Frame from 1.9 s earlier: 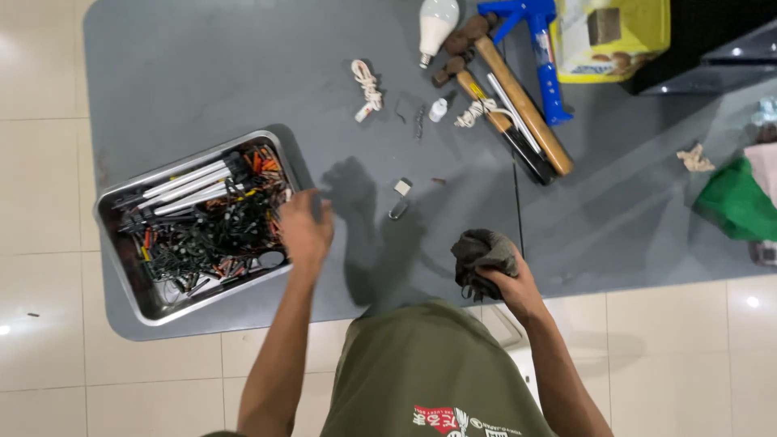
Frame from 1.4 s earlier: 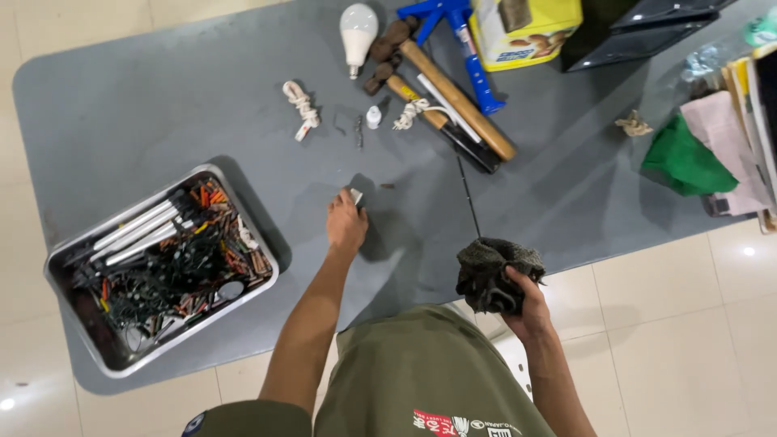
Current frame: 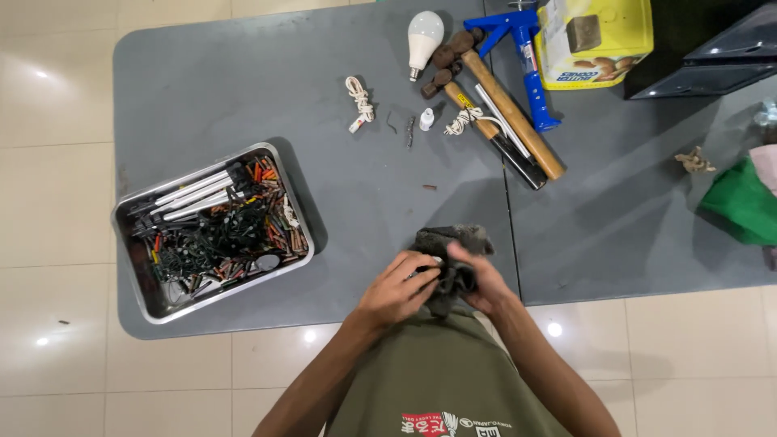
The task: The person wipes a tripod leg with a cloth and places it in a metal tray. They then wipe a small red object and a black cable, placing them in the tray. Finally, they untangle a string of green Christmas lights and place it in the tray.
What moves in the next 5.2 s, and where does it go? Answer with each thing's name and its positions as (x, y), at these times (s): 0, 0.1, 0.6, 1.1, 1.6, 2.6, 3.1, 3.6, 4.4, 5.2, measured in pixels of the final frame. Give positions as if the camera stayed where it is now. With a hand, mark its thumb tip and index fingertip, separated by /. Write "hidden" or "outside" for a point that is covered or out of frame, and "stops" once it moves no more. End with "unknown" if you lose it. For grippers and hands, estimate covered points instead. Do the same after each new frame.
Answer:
dark gray cloth: (452, 261) (452, 261) (446, 255) (500, 271) (546, 293) (567, 246) (590, 285) (558, 251) (444, 276) (460, 282)
small silver padlock: (433, 261) (427, 262) (398, 264) (280, 223) (291, 218) stops
small reddish-brown piece: (430, 187) (430, 187) (430, 187) (430, 187) (424, 171) hidden hidden hidden hidden hidden
short bent black wire: (391, 123) (391, 123) (391, 123) (391, 123) (391, 123) (391, 123) (391, 123) (411, 167) (413, 267) hidden
left hand: (428, 282)/(436, 270) (429, 287)/(429, 278) (389, 276)/(386, 259) (264, 200)/(259, 185) (421, 183)/(422, 173) (323, 185)/(317, 167) (400, 127)/(403, 115) (417, 160)/(416, 151) (424, 269)/(417, 264) (298, 258)/(295, 251)
right hand: (457, 247)/(439, 248) (445, 265)/(439, 257) (426, 246)/(429, 238) (487, 262)/(498, 251) (534, 284)/(545, 274) (556, 238)/(556, 233) (582, 273)/(584, 266) (554, 241)/(553, 233) (450, 281)/(432, 262) (465, 289)/(457, 260)

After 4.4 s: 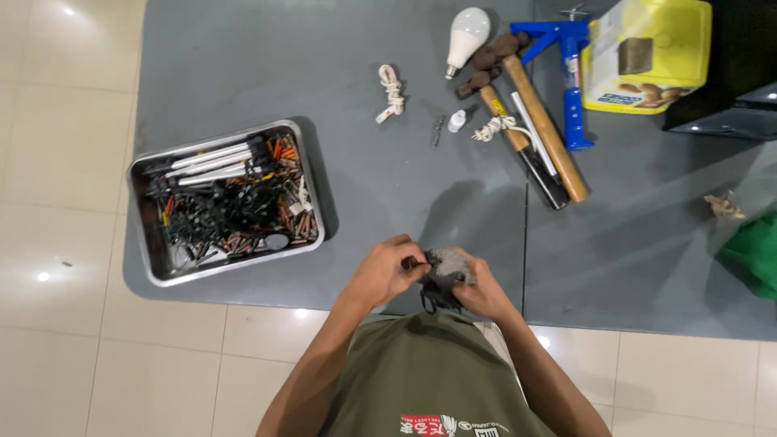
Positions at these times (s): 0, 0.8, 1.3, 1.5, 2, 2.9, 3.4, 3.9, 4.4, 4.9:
dark gray cloth: (446, 276) (460, 283) (515, 300) (537, 320) (539, 312) (456, 245) (440, 248) (416, 230) (412, 255) (436, 275)
thin twisted gray wire: (438, 130) (438, 130) (438, 130) (438, 130) (441, 150) hidden hidden hidden hidden hidden
left hand: (427, 267)/(421, 261) (302, 240)/(300, 232) (431, 145)/(419, 139) (444, 135)/(429, 123) (439, 148)/(445, 152) (436, 275)/(427, 258) (418, 266)/(421, 278) (378, 255)/(374, 238) (310, 204)/(306, 203) (297, 194)/(290, 197)
right hand: (450, 282)/(435, 261) (464, 292)/(460, 261) (522, 308)/(520, 284) (537, 324)/(538, 308) (542, 311)/(543, 302) (450, 235)/(451, 236) (432, 245)/(433, 235) (419, 242)/(411, 238) (417, 255)/(409, 253) (445, 273)/(441, 267)

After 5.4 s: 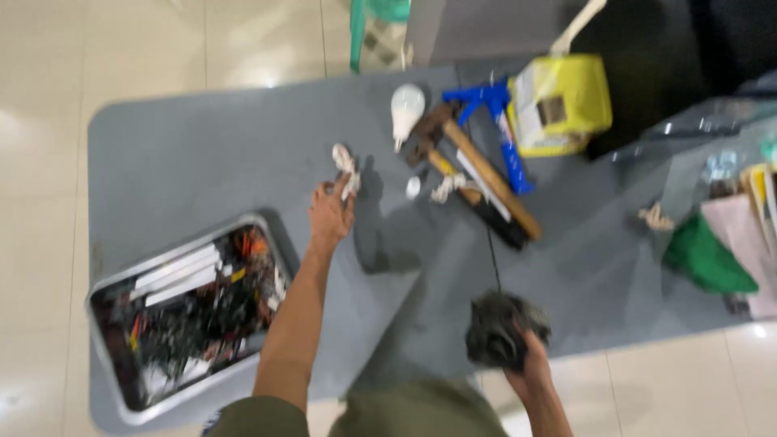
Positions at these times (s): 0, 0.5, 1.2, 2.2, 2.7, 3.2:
dark gray cloth: (505, 330) (544, 321) (466, 274) (468, 302) (476, 317) (468, 339)
bundled white cord: (347, 169) (362, 153) (448, 303) (441, 327) (436, 329) (436, 343)
left hand: (355, 196)/(348, 178) (366, 171)/(367, 163) (439, 317)/(436, 310) (438, 328)/(426, 308) (432, 321)/(430, 303) (436, 342)/(426, 322)
right hand: (525, 325)/(507, 315) (571, 318)/(548, 305) (464, 268)/(457, 254) (467, 303)/(455, 274) (471, 319)/(467, 294) (476, 368)/(445, 308)

